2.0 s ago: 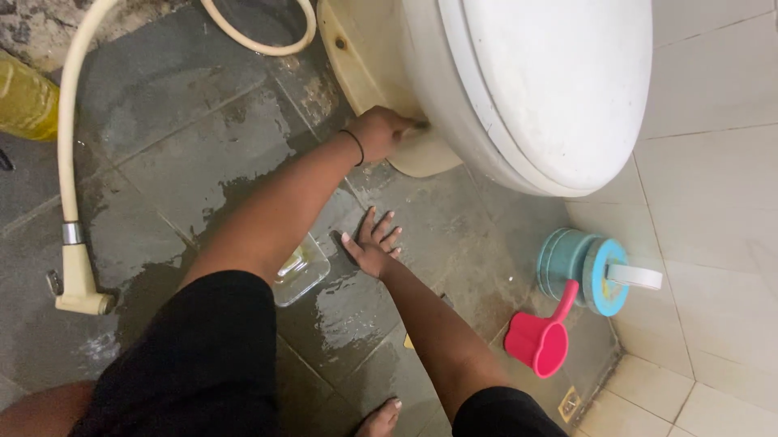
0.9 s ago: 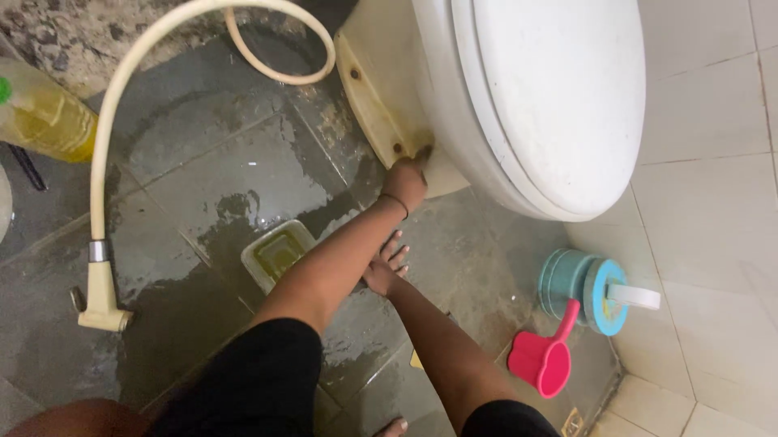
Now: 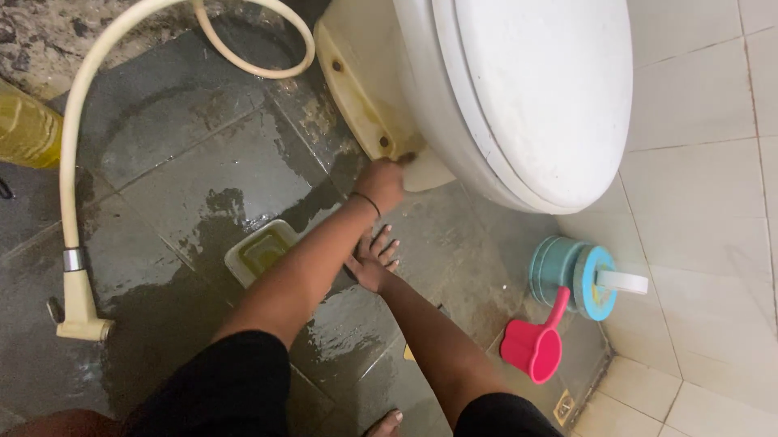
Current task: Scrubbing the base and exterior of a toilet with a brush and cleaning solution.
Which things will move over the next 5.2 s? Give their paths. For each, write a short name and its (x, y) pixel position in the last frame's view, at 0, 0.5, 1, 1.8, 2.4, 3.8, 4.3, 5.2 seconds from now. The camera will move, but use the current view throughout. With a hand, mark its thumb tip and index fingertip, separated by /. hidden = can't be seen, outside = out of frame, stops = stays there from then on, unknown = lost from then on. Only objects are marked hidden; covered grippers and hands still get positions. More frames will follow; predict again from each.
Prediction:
small brush with red-tipped handle: (405, 159) (405, 161) (392, 142) (351, 58) (368, 14) (392, 85) (385, 95) (375, 110)
left hand: (402, 173)/(415, 155) (395, 179)/(394, 177) (389, 152)/(388, 153) (362, 76)/(362, 69) (371, 42)/(375, 29) (387, 100)/(399, 68) unknown

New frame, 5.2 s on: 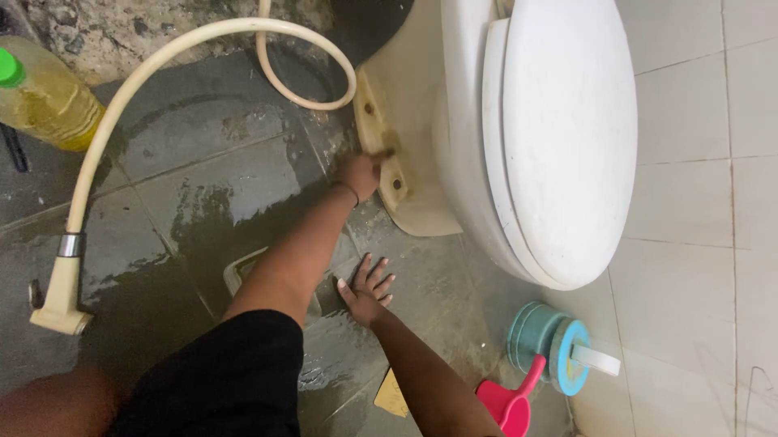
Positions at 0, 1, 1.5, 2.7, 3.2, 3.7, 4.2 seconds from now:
small brush with red-tipped handle: (384, 155) (404, 26) (377, 93) (427, 97) (437, 166) (444, 163) (432, 189)
left hand: (384, 158)/(395, 142) (392, 50)/(391, 56) (382, 109)/(378, 103) (415, 115)/(427, 94) (424, 187)/(433, 159) (432, 182)/(441, 153) (414, 203)/(426, 181)
right hand: (338, 279)/(370, 254) (336, 274)/(369, 251) (335, 274)/(368, 250) (339, 273)/(371, 248) (337, 299)/(346, 268) (335, 279)/(345, 258) (333, 283)/(344, 261)

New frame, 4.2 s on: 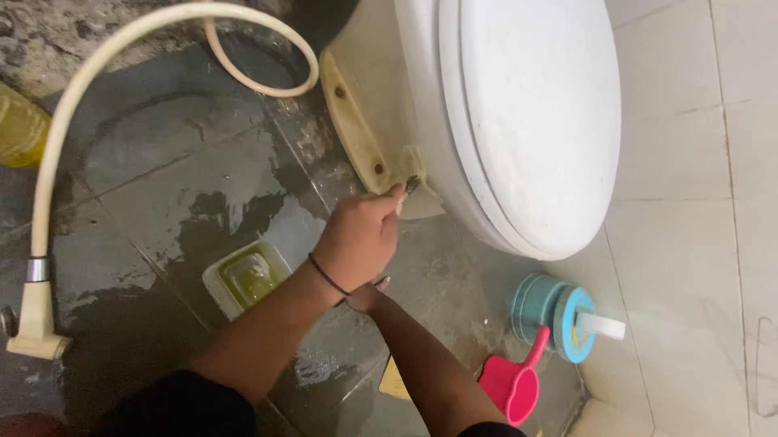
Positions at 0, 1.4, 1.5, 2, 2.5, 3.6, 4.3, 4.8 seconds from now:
small brush with red-tipped handle: (408, 189) hidden hidden hidden hidden outside (252, 86) (349, 154)
left hand: (390, 206)/(402, 180) (257, 300)/(254, 296) (259, 291)/(257, 288) (316, 115)/(309, 109) (328, 87)/(319, 74) (375, 159)/(366, 153) (391, 162)/(380, 157) (353, 161)/(346, 159)
right hand: (333, 282)/(344, 258) (322, 269)/(352, 236) (323, 269)/(352, 237) (321, 268)/(350, 235) (321, 265)/(349, 234) (319, 262)/(347, 229) stops

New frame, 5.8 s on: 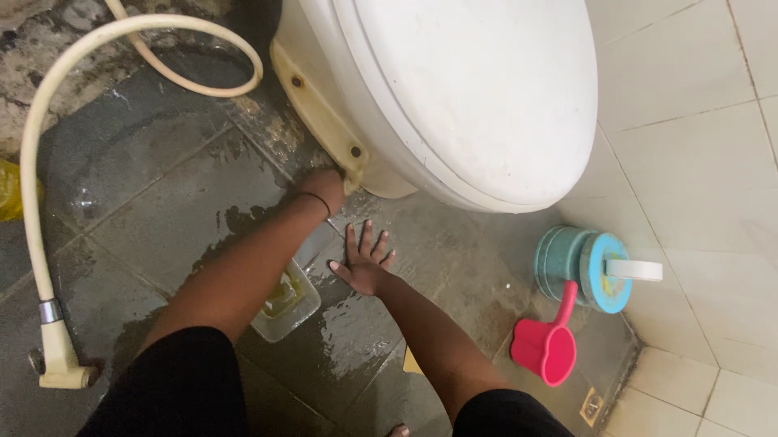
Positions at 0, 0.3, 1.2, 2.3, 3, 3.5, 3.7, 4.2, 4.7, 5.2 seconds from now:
small brush with red-tipped handle: (348, 181) (319, 135) hidden (381, 152) (291, 74) outside outside (274, 27) (311, 134) (327, 155)
left hand: (326, 174)/(324, 174) (324, 154)/(319, 160) (330, 138)/(325, 136) (372, 152)/(378, 140) (298, 94)/(296, 88) (297, 19)/(298, 19) (303, 23)/outside (284, 69)/(280, 61) (306, 143)/(303, 141) (330, 171)/(324, 166)

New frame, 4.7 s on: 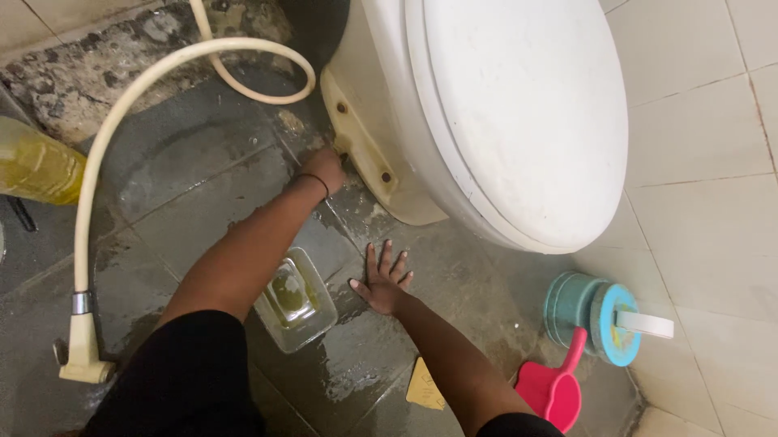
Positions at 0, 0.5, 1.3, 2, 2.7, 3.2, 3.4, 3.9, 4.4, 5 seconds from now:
small brush with red-tipped handle: (342, 153) (354, 173) (398, 195) (294, 295) (273, 295) (251, 262) (272, 259) (277, 303) (289, 296) (252, 157)
clear rectangular plastic container: (294, 300) (294, 300) (294, 300) (294, 300) (294, 300) (294, 300) (294, 300) (269, 288) (278, 284) (210, 207)
left hand: (336, 161)/(332, 158) (356, 189)/(350, 184) (398, 201)/(391, 201) (285, 300)/(276, 291) (178, 247)/(151, 249) (121, 282)/(94, 191) (102, 315)/(91, 191) (109, 304)/(91, 192) (120, 304)/(94, 191) (131, 273)/(103, 168)
right hand: (349, 282)/(371, 245) (351, 282)/(371, 244) (356, 271)/(371, 239) (365, 286)/(362, 264) (271, 307)/(270, 295) (251, 272)/(248, 249) (266, 255)/(283, 255) (271, 305)/(275, 301) (284, 298)/(285, 291) (253, 161)/(251, 156)

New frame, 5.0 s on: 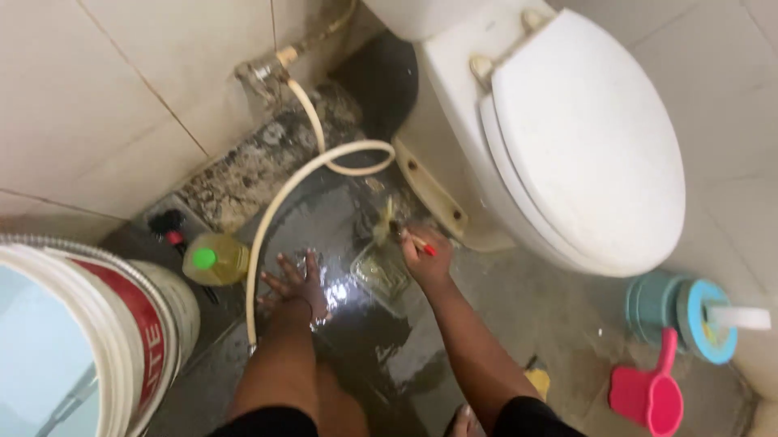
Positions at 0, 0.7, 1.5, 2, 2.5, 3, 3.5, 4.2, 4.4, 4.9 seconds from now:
small brush with red-tipped handle: (404, 233) (338, 82) (337, 76) (336, 82) (346, 82) (333, 74) (322, 73) (318, 71) (305, 79) (417, 265)
clear rectangular plastic container: (384, 269) (404, 275) stops
left hand: (330, 314)/(307, 249) (350, 310)/(320, 255) (350, 305)/(322, 246) (352, 305)/(324, 246) (353, 303)/(324, 245) (353, 303)/(323, 244) (352, 301)/(321, 243) (350, 302)/(320, 242) (351, 301)/(321, 242) (345, 294)/(317, 234)
right hand: (404, 236)/(403, 233) (333, 96)/(341, 99) (332, 78)/(339, 95) (333, 83)/(336, 82) (334, 88)/(336, 95) (328, 83)/(331, 78) (312, 72)/(309, 82) (307, 74)/(303, 79) (304, 78)/(300, 77) (422, 261)/(417, 262)

